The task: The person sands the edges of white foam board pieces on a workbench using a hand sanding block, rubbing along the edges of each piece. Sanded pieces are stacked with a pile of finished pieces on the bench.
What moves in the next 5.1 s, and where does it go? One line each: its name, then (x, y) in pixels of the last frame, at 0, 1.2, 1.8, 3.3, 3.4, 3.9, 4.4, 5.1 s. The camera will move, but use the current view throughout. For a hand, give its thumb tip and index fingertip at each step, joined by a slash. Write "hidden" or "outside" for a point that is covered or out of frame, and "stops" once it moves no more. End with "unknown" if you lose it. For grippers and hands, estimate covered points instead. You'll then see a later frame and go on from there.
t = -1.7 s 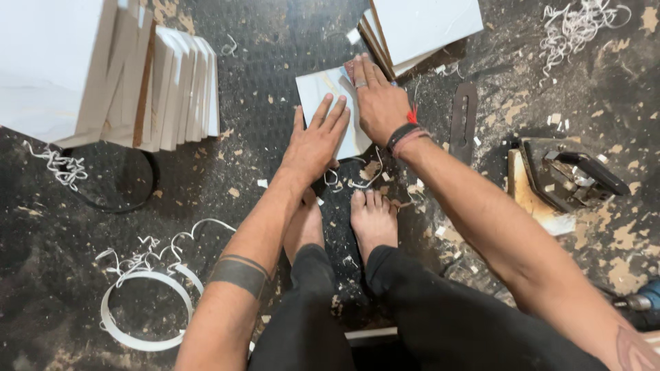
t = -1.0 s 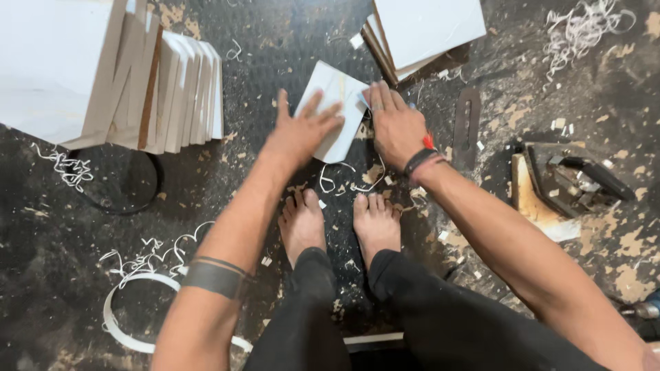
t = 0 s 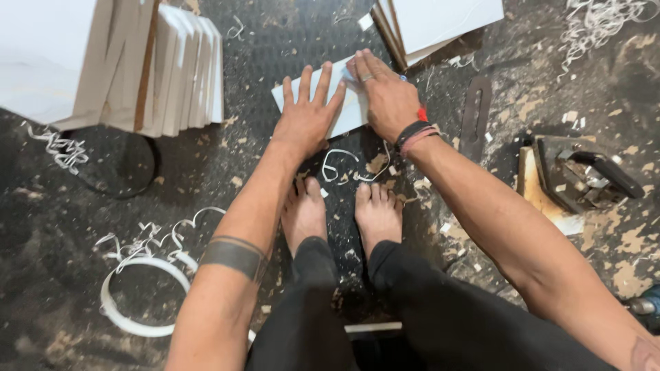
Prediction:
white board with gold vein: (323, 103) (327, 104) (324, 103) outside outside outside stops
plain white board with cut corner: (445, 16) (445, 16) (445, 16) (445, 16) (445, 16) (445, 16) (412, 12) (340, 117)
reddish-brown sanding block: (359, 74) (375, 119) (366, 97) (383, 108) (383, 108) (386, 114) (386, 118) (383, 141)
left hand: (320, 137)/(340, 85) (322, 136)/(345, 89) (319, 126)/(347, 84) (100, 53)/outside (102, 56)/outside (382, 46)/outside (376, 85)/(375, 5) (339, 170)/(337, 91)
right hand: (370, 95)/(358, 57) (380, 143)/(366, 102) (377, 114)/(359, 72) (390, 111)/(385, 96) (390, 111)/(385, 96) (391, 112)/(389, 97) (390, 116)/(391, 100) (388, 160)/(376, 130)

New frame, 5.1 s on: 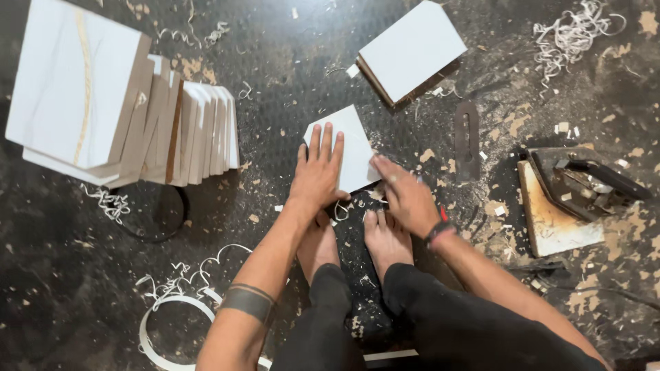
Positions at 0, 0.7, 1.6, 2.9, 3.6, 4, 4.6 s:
plain white board with cut corner: (342, 153) (343, 152) (336, 150) (329, 147) (330, 149) (329, 147) (340, 149)
reddish-brown sanding block: (385, 170) (382, 169) (367, 120) (365, 133) (366, 146) (370, 161) (389, 151)
left hand: (348, 200)/(338, 131) (350, 200)/(343, 136) (334, 160)/(355, 124) (359, 169)/(323, 114) (355, 179)/(326, 119) (358, 174)/(322, 118) (348, 156)/(304, 125)
right hand: (392, 187)/(377, 160) (388, 197)/(369, 157) (371, 127)/(364, 89) (355, 168)/(360, 124) (361, 173)/(361, 129) (363, 190)/(365, 142) (389, 160)/(396, 127)

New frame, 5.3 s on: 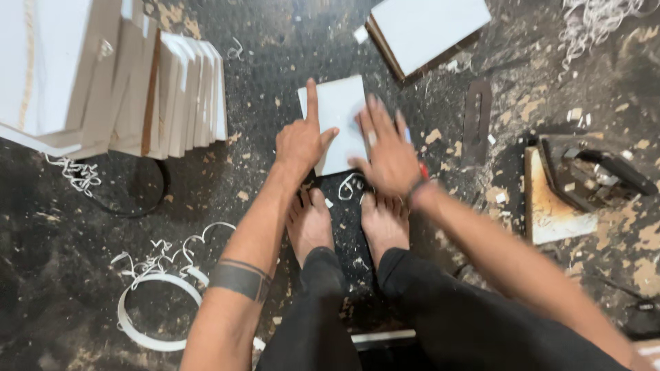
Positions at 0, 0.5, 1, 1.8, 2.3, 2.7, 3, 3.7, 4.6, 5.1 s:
reddish-brown sanding block: (369, 122) (369, 124) (370, 123) (369, 116) (362, 99) (379, 120) (372, 104) (381, 115) (372, 121) (380, 140)
left hand: (337, 131)/(306, 78) (339, 136)/(308, 86) (339, 136)/(304, 89) (339, 135)/(306, 88) (338, 133)/(301, 89) (334, 131)/(281, 108) (341, 161)/(336, 82) (337, 160)/(342, 87) (357, 148)/(324, 83) (352, 152)/(324, 88)
right hand: (348, 157)/(363, 102) (349, 168)/(363, 110) (347, 163)/(360, 102) (347, 159)/(361, 96) (346, 146)/(355, 81) (377, 150)/(382, 95) (382, 133)/(373, 82) (397, 136)/(371, 98) (374, 161)/(377, 112) (357, 169)/(375, 117)

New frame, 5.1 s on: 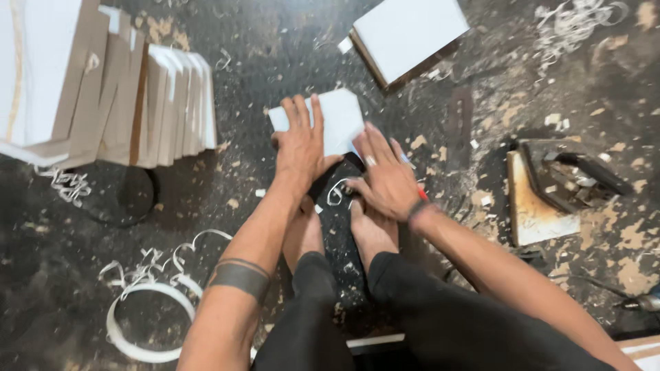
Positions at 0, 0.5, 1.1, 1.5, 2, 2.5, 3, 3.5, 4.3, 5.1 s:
plain white board with cut corner: (320, 128) (320, 128) (318, 121) (317, 117) outside outside outside stops
plain white board with cut corner: (410, 34) (410, 34) (410, 34) (410, 34) (410, 34) (410, 34) (416, 23) (326, 99) (312, 130) (319, 133)
reddish-brown sanding block: (367, 147) (366, 157) (362, 157) (364, 152) (363, 147) (360, 146) (363, 150) (359, 156) (358, 127) (362, 150)
left hand: (341, 159)/(311, 98) (342, 160)/(312, 99) (344, 149)/(306, 95) (340, 147)/(302, 87) (217, 67)/outside (75, 72)/outside (400, 82)/(389, 3) (309, 151)/(293, 90) (323, 167)/(323, 102) (330, 168)/(330, 103)
right hand: (345, 175)/(362, 125) (348, 184)/(363, 131) (354, 189)/(368, 142) (373, 173)/(372, 134) (364, 167)/(366, 124) (362, 164)/(364, 125) (361, 174)/(363, 133) (361, 178)/(361, 139) (333, 156)/(351, 104) (338, 178)/(356, 124)

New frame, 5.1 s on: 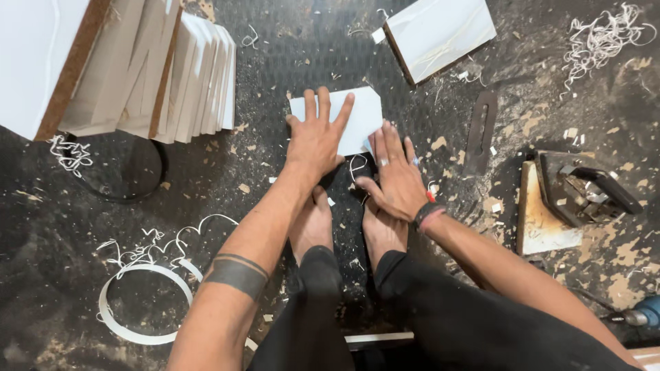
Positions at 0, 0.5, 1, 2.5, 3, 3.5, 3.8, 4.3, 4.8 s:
plain white board with cut corner: (337, 124) (339, 122) (337, 122) (339, 123) (332, 111) (339, 125) stops
reddish-brown sanding block: (379, 145) (379, 141) (383, 143) (384, 113) (381, 126) (379, 148) (364, 98) stops
left hand: (342, 161)/(350, 95) (346, 161)/(350, 93) (344, 160)/(348, 92) (344, 162)/(353, 95) (331, 124)/(371, 99) (346, 177)/(339, 98) (347, 176)/(338, 95) (344, 180)/(340, 100) (342, 179)/(343, 102)
right hand: (352, 172)/(376, 118) (352, 166)/(375, 115) (351, 166)/(380, 114) (381, 125)/(373, 91) (384, 145)/(381, 108) (358, 173)/(379, 123) (347, 134)/(363, 80) (343, 122)/(360, 67) (342, 127)/(363, 73)

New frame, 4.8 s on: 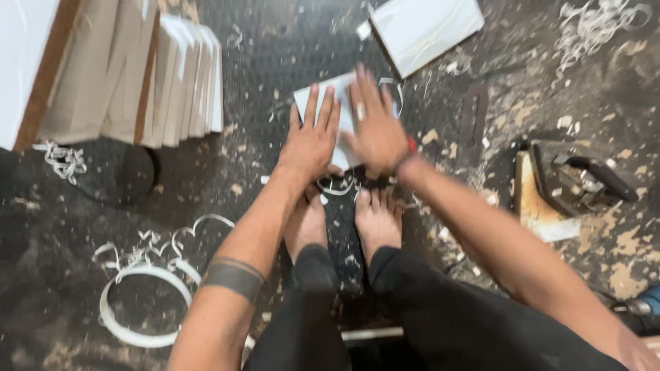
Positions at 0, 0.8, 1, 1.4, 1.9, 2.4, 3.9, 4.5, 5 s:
plain white board with cut corner: (333, 122) (335, 122) (336, 124) (334, 123) (332, 123) (324, 125) outside stops
white board with faint gold marbling: (426, 29) (426, 29) (426, 29) (426, 29) (426, 29) (426, 29) (425, 17) (335, 109) (344, 130)
reddish-brown sanding block: (357, 99) (368, 116) (357, 86) (358, 91) (398, 133) (401, 133) (410, 134) (407, 132) (386, 155)
left hand: (337, 176)/(334, 99) (339, 177)/(337, 101) (338, 176)/(336, 99) (338, 176)/(336, 101) (321, 170)/(332, 102) (325, 137)/(365, 126) (418, 79)/(414, 1) (305, 156)/(311, 101) (328, 150)/(348, 106)
right hand: (333, 125)/(351, 69) (346, 145)/(357, 90) (337, 120)/(353, 63) (339, 124)/(354, 70) (392, 137)/(393, 118) (408, 129)/(406, 116) (414, 128)/(410, 113) (416, 133)/(413, 117) (368, 174)/(386, 131)

